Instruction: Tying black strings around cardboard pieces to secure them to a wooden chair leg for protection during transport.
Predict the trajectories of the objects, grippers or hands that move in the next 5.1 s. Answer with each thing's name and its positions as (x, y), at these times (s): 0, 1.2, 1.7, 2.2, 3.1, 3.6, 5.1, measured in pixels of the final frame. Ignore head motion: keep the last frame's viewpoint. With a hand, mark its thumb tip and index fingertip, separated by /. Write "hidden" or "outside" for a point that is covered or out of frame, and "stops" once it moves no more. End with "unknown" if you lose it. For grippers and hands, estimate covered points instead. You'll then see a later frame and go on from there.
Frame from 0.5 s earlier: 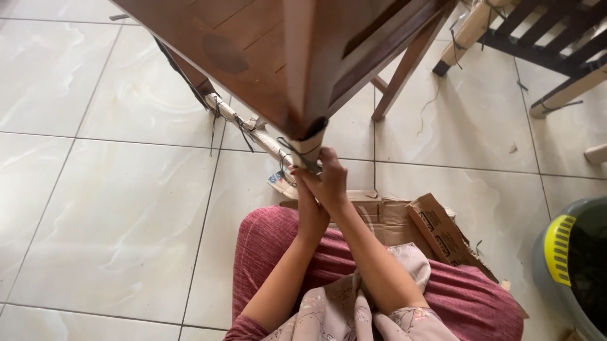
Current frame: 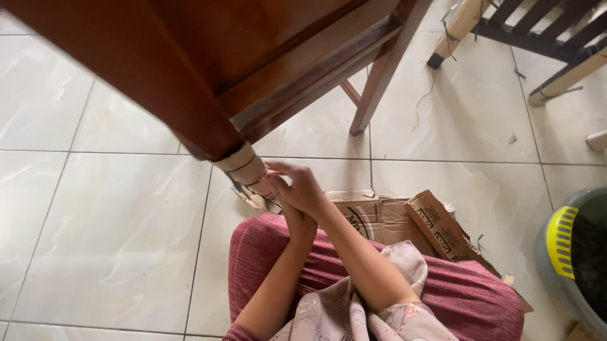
brown wooden chair: (232, 81) (256, 91) (281, 95) (278, 95) (230, 72) (280, 113) (280, 113)
left hand: (318, 193)/(296, 177) (338, 202)/(337, 175) (345, 223)/(347, 195) (375, 217)/(384, 189) (382, 212)/(376, 179) (367, 242)/(372, 208) (457, 280)/(477, 285)
right hand: (270, 177)/(264, 161) (374, 117)/(395, 106) (392, 169)/(415, 157) (401, 181)/(420, 171) (373, 176)/(394, 157) (416, 200)/(424, 184) (502, 291)/(500, 285)

